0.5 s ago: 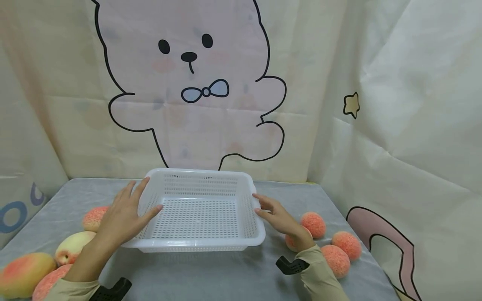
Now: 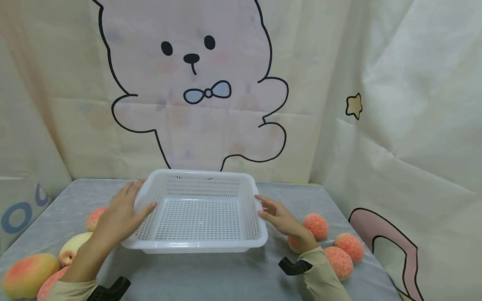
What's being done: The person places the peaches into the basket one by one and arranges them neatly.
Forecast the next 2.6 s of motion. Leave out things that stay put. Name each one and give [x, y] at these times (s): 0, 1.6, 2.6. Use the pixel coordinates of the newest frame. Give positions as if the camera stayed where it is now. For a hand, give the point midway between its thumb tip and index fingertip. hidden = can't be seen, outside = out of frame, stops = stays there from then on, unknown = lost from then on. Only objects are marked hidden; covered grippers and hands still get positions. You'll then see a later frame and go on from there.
left hand: [152, 192] [69, 206] [47, 226]

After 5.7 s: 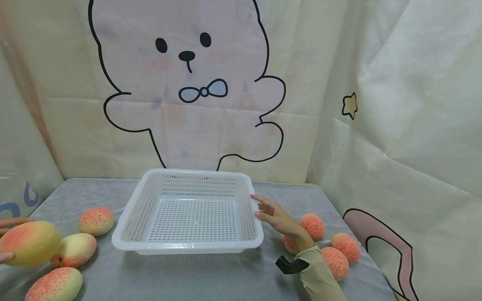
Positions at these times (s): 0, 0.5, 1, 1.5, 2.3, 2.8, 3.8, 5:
yellow peach with red blush: [30, 243] [56, 227] [79, 212] [101, 203] [127, 190] [144, 183] [166, 186] [172, 196]
left hand: [26, 235] [55, 217] [76, 205] [97, 198] [123, 185] [142, 178] [169, 182] [173, 195]

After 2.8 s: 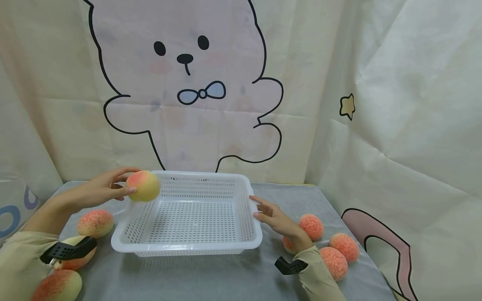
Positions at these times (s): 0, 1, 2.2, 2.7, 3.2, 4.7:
yellow peach with red blush: [143, 186] [165, 188] [171, 198] [169, 201] stops
left hand: [141, 181] [168, 184] [172, 197] [170, 198] [168, 187] [128, 178]

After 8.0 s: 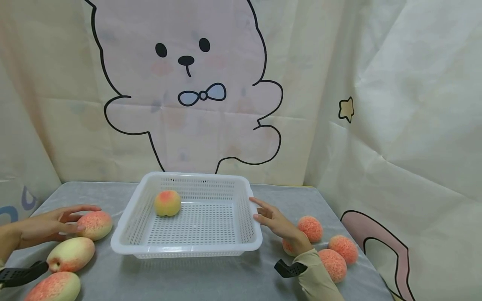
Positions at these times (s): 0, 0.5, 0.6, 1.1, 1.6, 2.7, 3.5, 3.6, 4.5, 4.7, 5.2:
pink speckled peach: [94, 225] [90, 220] [88, 217] [93, 205] [106, 194] [142, 185] [168, 185] [172, 186] [187, 193] [189, 195] [192, 200]
left hand: [96, 219] [91, 212] [89, 210] [92, 199] [104, 189] [141, 180] [172, 181] [176, 182] [190, 190] [193, 192] [195, 198]

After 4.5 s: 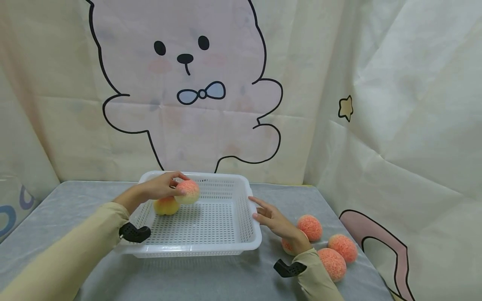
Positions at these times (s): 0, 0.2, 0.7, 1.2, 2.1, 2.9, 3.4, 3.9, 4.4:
pink speckled peach: [187, 192] [189, 194] [192, 198] [155, 235] stops
left hand: [190, 189] [192, 191] [195, 197] [191, 197] [188, 188] [170, 185] [152, 181] [133, 190] [106, 198]

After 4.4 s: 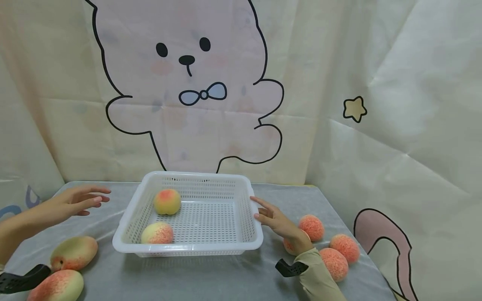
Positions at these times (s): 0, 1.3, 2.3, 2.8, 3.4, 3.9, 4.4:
pale cream and pink peach: [75, 253] [75, 253] [74, 246] [81, 227] [100, 207] [121, 193] [141, 188]
left hand: [109, 197] [79, 239] [75, 234] [82, 216] [96, 200] [115, 188] [137, 183]

